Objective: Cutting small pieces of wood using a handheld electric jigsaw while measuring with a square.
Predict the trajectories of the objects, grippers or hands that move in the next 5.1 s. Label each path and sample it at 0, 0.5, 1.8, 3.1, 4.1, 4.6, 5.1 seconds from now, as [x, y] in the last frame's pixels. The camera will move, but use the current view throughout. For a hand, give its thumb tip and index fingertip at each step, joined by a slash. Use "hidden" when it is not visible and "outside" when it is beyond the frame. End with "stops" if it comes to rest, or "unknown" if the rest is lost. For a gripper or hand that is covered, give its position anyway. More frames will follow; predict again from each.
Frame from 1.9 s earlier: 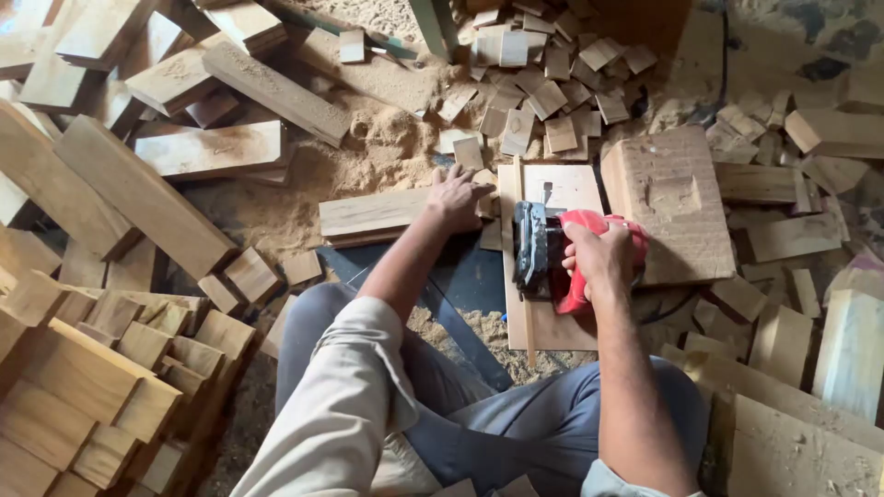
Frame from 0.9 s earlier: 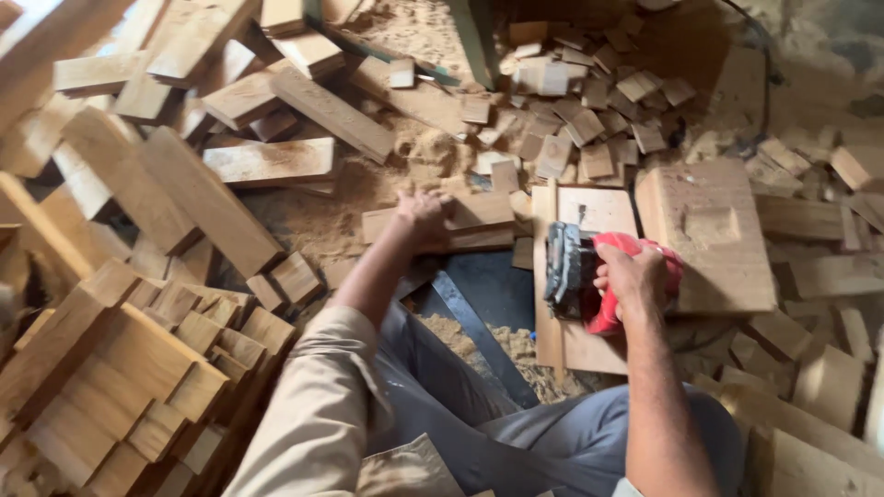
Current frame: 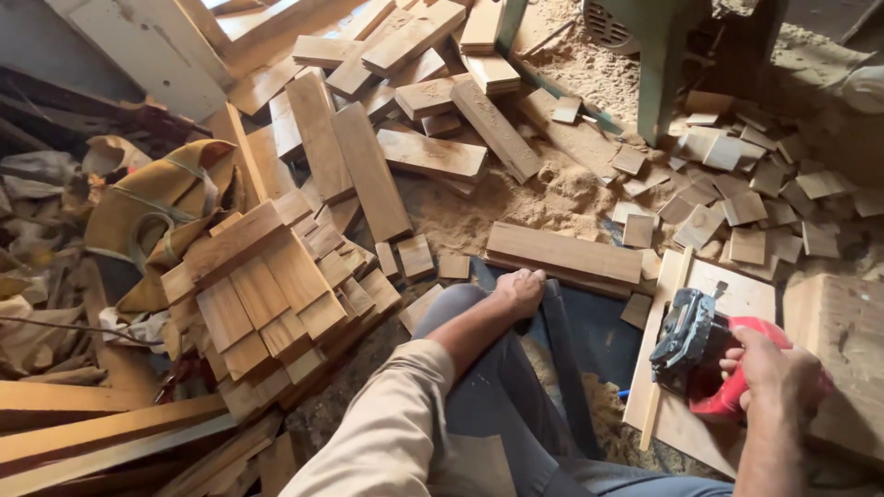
red electric saw with wooden base plate: [711, 355] [719, 376] [667, 325] [650, 308] [652, 317] [632, 299] [633, 298]
metal try square: [558, 331] [600, 288] [583, 288] [575, 287] [578, 294] [560, 277] [559, 277]
thin wooden plank: [564, 253] [564, 253] [549, 245] [537, 241] [541, 251] [523, 233] [520, 233]
left hand: [532, 298]/[535, 286] [581, 257]/[587, 234] [596, 240]/[576, 239] [590, 236]/[572, 239] [590, 251]/[574, 251] [578, 230]/[556, 239] [576, 230]/[554, 240]
right hand: [735, 326]/[747, 335] [747, 349]/[757, 351] [682, 335]/[688, 335] [668, 320]/[674, 320] [663, 328]/[678, 316] [646, 308]/[649, 310] [648, 306]/[653, 308]

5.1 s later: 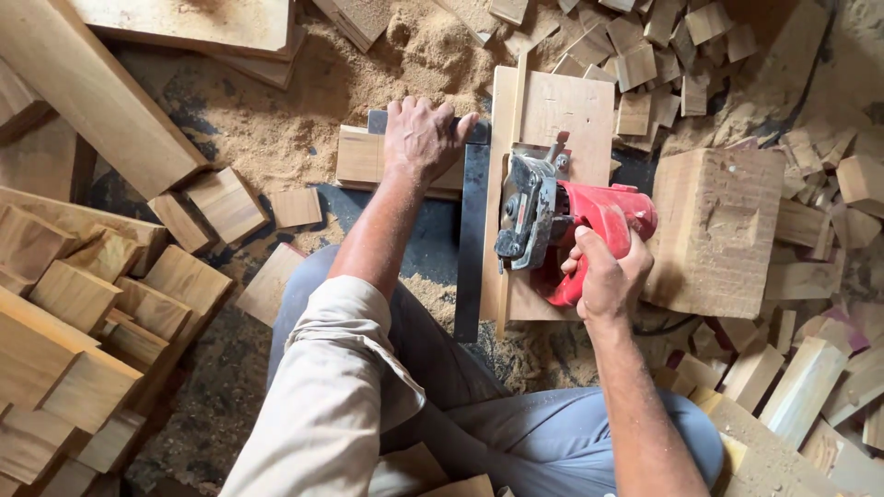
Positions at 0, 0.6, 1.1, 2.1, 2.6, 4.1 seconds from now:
red electric saw with wooden base plate: [565, 217] [564, 206] [558, 182] [617, 220] [607, 257] [567, 186]
right hand: [584, 228]/[586, 227] [588, 212]/[590, 206] [586, 188]/[586, 183] [657, 209]/[660, 192] [638, 250]/[641, 243] [591, 185]/[593, 182]

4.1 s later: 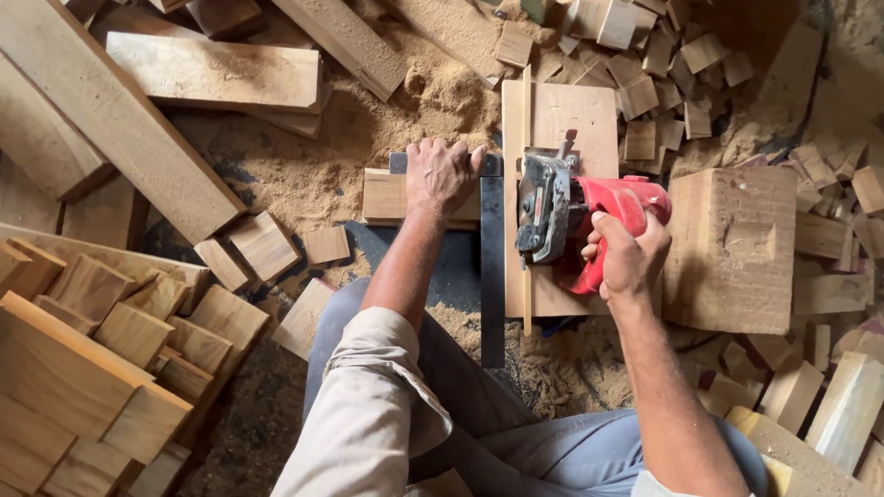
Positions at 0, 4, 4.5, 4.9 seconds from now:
thin wooden plank: [446, 196] [405, 170] [438, 195] [487, 213]
left hand: [482, 148]/[458, 158] [436, 157]/[450, 127] [459, 167]/[460, 143] [451, 205]/[446, 191]

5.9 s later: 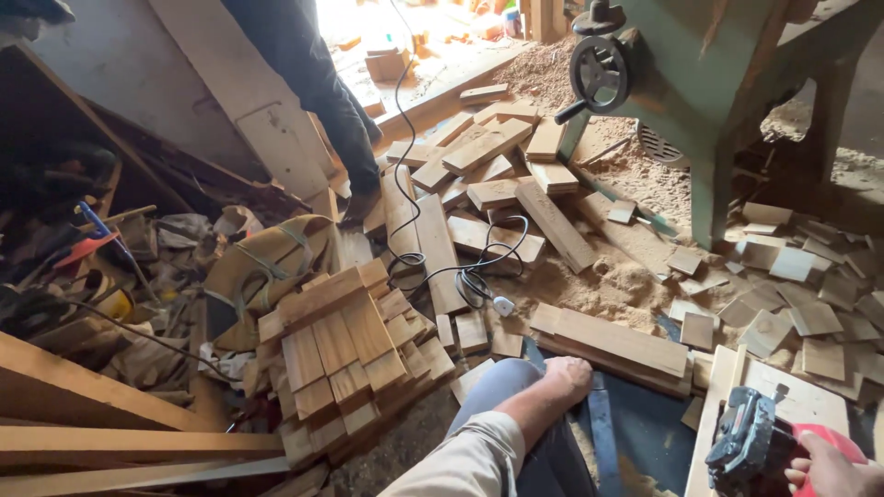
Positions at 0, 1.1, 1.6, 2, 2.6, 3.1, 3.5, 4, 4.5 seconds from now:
red electric saw with wooden base plate: [771, 447] [789, 491] [805, 488] [809, 489] outside outside outside outside [798, 474]
metal try square: [601, 421] [617, 464] [617, 464] [617, 464] [643, 485] [607, 484] [669, 464] [648, 428] [651, 419]
thin wooden plank: [616, 340] [616, 340] [616, 340] [616, 340] [616, 340] [616, 340] [616, 340] [630, 383] [623, 370]
right hand: [806, 436]/[807, 445] [805, 458]/[810, 474] [826, 458]/[829, 478] [833, 460]/[835, 477] [856, 492]/outside outside outside outside [823, 484]/[837, 485]

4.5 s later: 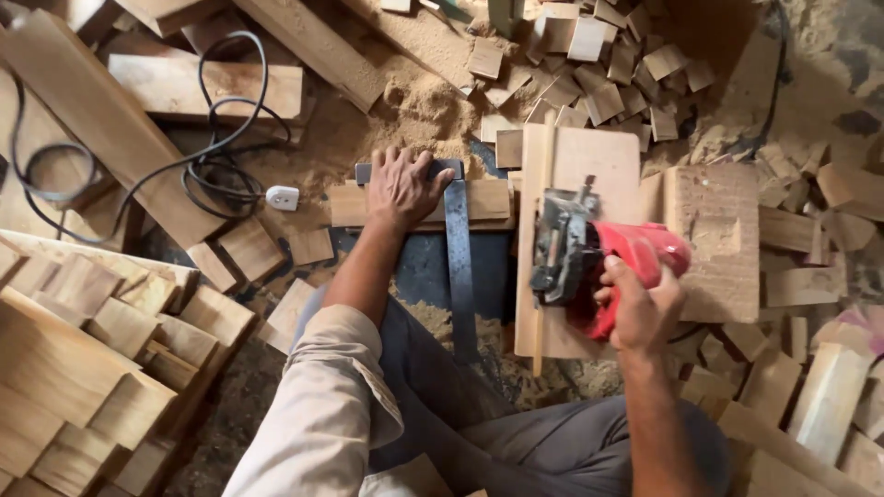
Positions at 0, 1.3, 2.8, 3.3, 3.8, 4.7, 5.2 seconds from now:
red electric saw with wooden base plate: [594, 254] [525, 233] [512, 213] [511, 195] [511, 155] [595, 285] [590, 264]
metal try square: [457, 235] [449, 229] [446, 235] [445, 236] [447, 231] [457, 244] [450, 273]
thin wooden plank: [421, 202] [385, 199] [382, 209] [384, 210] [385, 205] [416, 210] [386, 179]
left hand: [452, 171]/[427, 162] [439, 160]/[411, 166] [433, 168]/[410, 171] [434, 167]/[411, 170] [437, 163]/[414, 164] [445, 177]/[416, 166] [410, 234]/[401, 225]
right hand: [615, 258]/[621, 251] [549, 241]/[549, 240] [538, 213]/[538, 202] [539, 194]/[538, 189] [536, 143]/[536, 133] [621, 265]/[624, 262] [612, 233]/[615, 232]

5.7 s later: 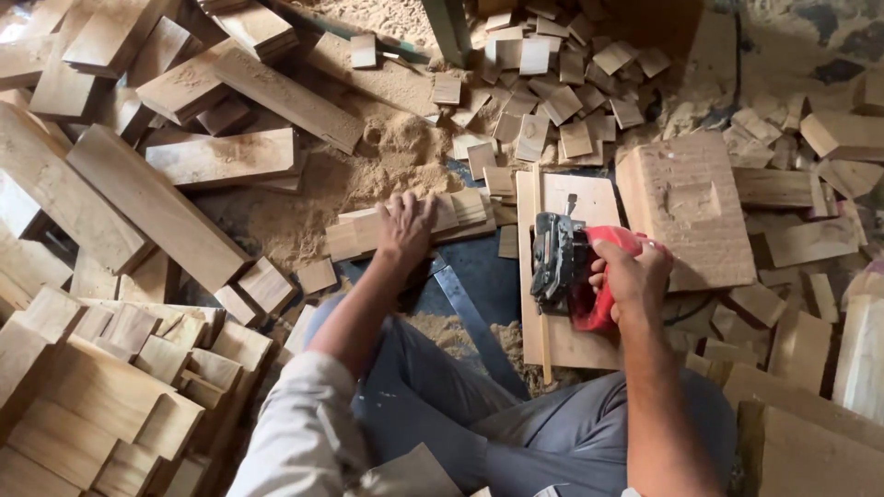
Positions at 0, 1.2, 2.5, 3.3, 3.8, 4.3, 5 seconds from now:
red electric saw with wooden base plate: [583, 266] [572, 240] [591, 275] [537, 250] [532, 248] [531, 249] [525, 243]
metal try square: [461, 304] [450, 280] [475, 245] [472, 248] stops
thin wooden plank: [403, 222] [421, 189] [435, 226] [427, 225] stops
left hand: [438, 237]/[434, 196] [404, 253]/[393, 236] [450, 194]/[434, 180] [457, 196]/[437, 189] [454, 195]/[433, 189] [451, 193]/[430, 191] [452, 196]/[428, 197]
right hand: [601, 241]/[602, 243] [591, 215]/[592, 223] [609, 259]/[615, 253] [555, 258]/[560, 247] [553, 255]/[557, 250] [552, 254]/[556, 250] [546, 248]/[548, 248]

